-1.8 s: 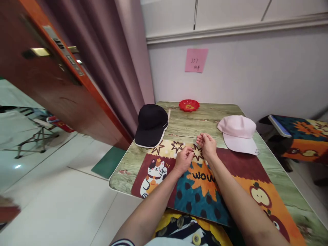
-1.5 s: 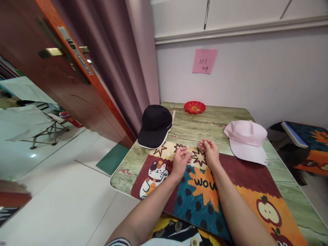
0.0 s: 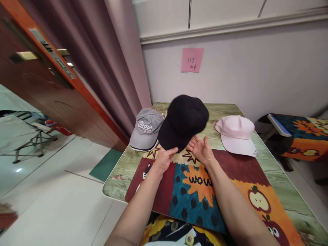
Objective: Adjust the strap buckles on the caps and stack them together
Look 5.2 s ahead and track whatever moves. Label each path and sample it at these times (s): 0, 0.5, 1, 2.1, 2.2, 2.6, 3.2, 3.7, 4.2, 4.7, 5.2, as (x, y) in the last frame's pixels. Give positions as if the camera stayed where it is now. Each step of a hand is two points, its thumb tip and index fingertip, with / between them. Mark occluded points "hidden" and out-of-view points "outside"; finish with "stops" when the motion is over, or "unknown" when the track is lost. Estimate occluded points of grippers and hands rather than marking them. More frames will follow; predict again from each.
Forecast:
black cap: (183, 121) (197, 139) (197, 140) (191, 136) (191, 135) (189, 133) (190, 132) (192, 132) stops
left hand: (179, 149)/(174, 137) (181, 146)/(180, 138) (178, 135)/(180, 130) (185, 123)/(184, 122) (184, 123)/(184, 122) (182, 122)/(185, 119) (189, 125)/(191, 123) (194, 128)/(195, 122) (187, 122)/(186, 118) (189, 120)/(186, 118) (192, 124)/(190, 120)
right hand: (205, 135)/(192, 134) (213, 132)/(202, 129) (211, 136)/(211, 135) (213, 131)/(204, 133) (209, 129)/(202, 131) (190, 129)/(193, 132) (195, 121)/(195, 127) (194, 121)/(195, 128) (208, 116)/(207, 120) (206, 115)/(205, 119) (204, 117)/(200, 119)

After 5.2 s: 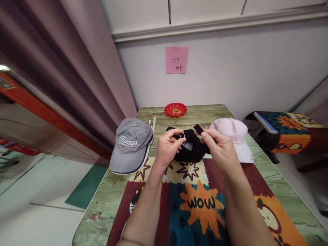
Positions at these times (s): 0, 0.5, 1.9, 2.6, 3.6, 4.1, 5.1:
left hand: (187, 138)/(183, 133) (188, 139)/(186, 133) (189, 141)/(187, 134) (188, 140)/(186, 134) (187, 137)/(184, 138) (180, 135)/(178, 138) (177, 135)/(175, 136)
right hand: (201, 132)/(196, 133) (192, 133)/(190, 136) (189, 135)/(191, 143) (189, 135)/(189, 139) (187, 137)/(187, 138) (184, 141)/(183, 136) (194, 146)/(195, 143)

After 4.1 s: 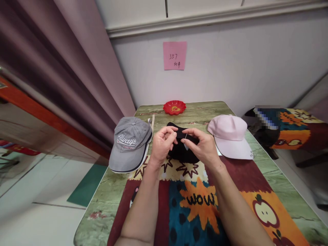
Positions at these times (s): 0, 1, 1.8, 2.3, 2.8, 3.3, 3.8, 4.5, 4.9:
black cap: (183, 145) (183, 141) (183, 138) (185, 137) (184, 137) (185, 138) stops
left hand: (178, 133)/(176, 137) (176, 133)/(173, 134) (175, 131)/(172, 133) (183, 134)/(179, 135) (185, 134)/(182, 136) (187, 142)/(184, 133) (191, 143)/(184, 136) (189, 140)/(186, 134) (190, 141)/(188, 135)
right hand: (182, 139)/(182, 134) (192, 144)/(193, 141) (190, 138)/(190, 137) (185, 138)/(182, 134) (186, 137)/(182, 134) (190, 133)/(188, 136) (193, 129)/(191, 137) (193, 131)/(194, 135) (192, 134)/(193, 137)

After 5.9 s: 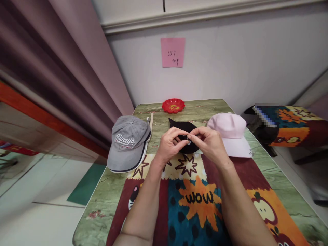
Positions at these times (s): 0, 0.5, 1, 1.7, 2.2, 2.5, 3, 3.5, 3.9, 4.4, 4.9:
left hand: (189, 141)/(188, 136) (185, 138)/(183, 133) (186, 138)/(184, 134) (183, 132)/(182, 137) (183, 133)/(180, 136) (182, 132)/(177, 134) (183, 132)/(178, 136) (178, 130)/(174, 134) (184, 133)/(180, 134) (183, 132)/(177, 132) (180, 134)/(175, 136)
right hand: (188, 136)/(189, 137) (186, 138)/(184, 131) (187, 138)/(185, 132) (187, 137)/(184, 132) (186, 137)/(184, 132) (186, 136)/(184, 131) (185, 136)/(183, 130) (186, 135)/(183, 128) (185, 136)/(182, 130) (187, 135)/(183, 129) (185, 138)/(183, 127)

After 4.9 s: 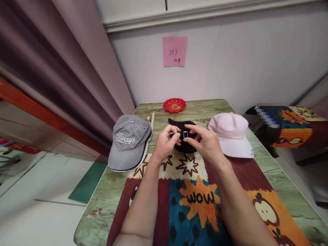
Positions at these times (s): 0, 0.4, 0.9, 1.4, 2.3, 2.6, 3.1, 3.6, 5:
left hand: (181, 134)/(176, 136) (174, 132)/(172, 133) (183, 135)/(179, 136) (183, 136)/(179, 138) (181, 138)/(180, 138) (178, 136)/(178, 137) (175, 134)/(174, 135) (178, 135)/(174, 133) (184, 134)/(177, 134)
right hand: (186, 138)/(184, 127) (190, 137)/(190, 135) (184, 137)/(183, 131) (185, 138)/(182, 131) (186, 138)/(182, 134) (188, 137)/(184, 135) (193, 141)/(193, 128) (191, 136)/(193, 142) (185, 137)/(182, 131)

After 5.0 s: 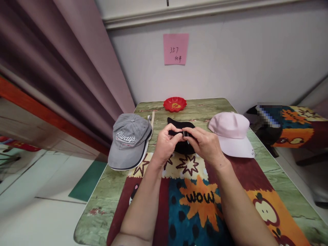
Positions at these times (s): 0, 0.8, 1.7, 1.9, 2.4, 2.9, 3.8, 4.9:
black cap: (183, 137) (183, 137) (179, 136) (179, 136) (187, 141) (194, 142) (245, 107) (232, 128)
left hand: (185, 134)/(178, 133) (181, 135)/(181, 134) (164, 126)/(166, 127) (155, 135)/(161, 124) (158, 131)/(158, 126) (170, 122)/(178, 120) (168, 124)/(173, 124) (170, 123)/(172, 123)
right hand: (186, 136)/(183, 130) (187, 138)/(186, 132) (209, 129)/(202, 124) (205, 138)/(196, 122) (207, 130)/(204, 124) (208, 124)/(207, 123) (264, 119)/(267, 116) (255, 137)/(260, 138)

